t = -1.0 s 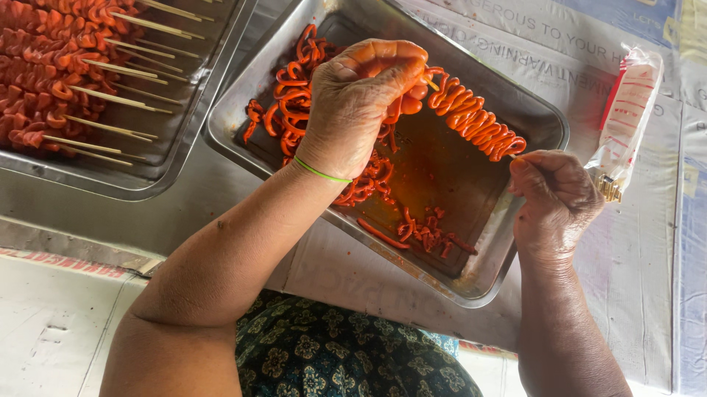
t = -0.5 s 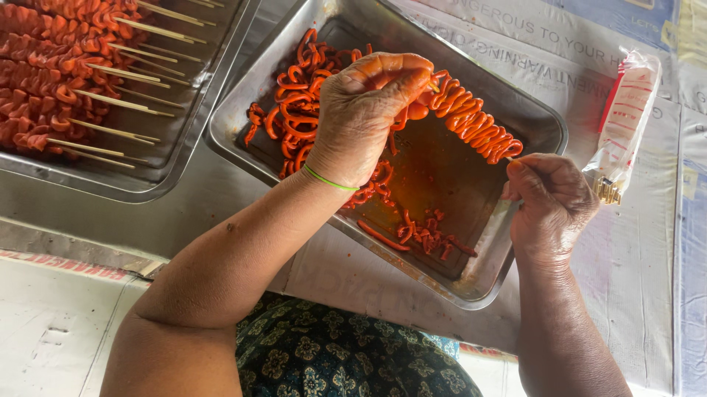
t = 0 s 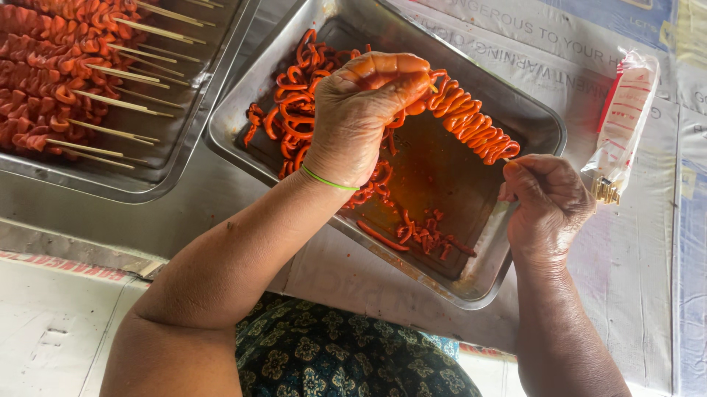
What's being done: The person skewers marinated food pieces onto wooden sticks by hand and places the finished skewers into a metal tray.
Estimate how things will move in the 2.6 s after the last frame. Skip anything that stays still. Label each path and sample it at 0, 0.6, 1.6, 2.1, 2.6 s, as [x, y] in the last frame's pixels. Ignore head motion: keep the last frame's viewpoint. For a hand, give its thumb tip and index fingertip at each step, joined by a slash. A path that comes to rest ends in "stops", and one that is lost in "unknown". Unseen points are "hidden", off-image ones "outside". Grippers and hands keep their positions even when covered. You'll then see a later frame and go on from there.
wooden skewer threaded with orange marinated intestine: [472, 118] [464, 123] [486, 117] [482, 118] [476, 121]
left hand: [414, 78]/[417, 67] [423, 89]/[425, 81] [435, 94]/[445, 88] [417, 79]/[422, 73] [421, 79]/[425, 76]
right hand: [512, 168]/[521, 166] [503, 172]/[509, 168] [525, 164]/[526, 160] [533, 163]/[542, 157] [527, 165]/[540, 160]

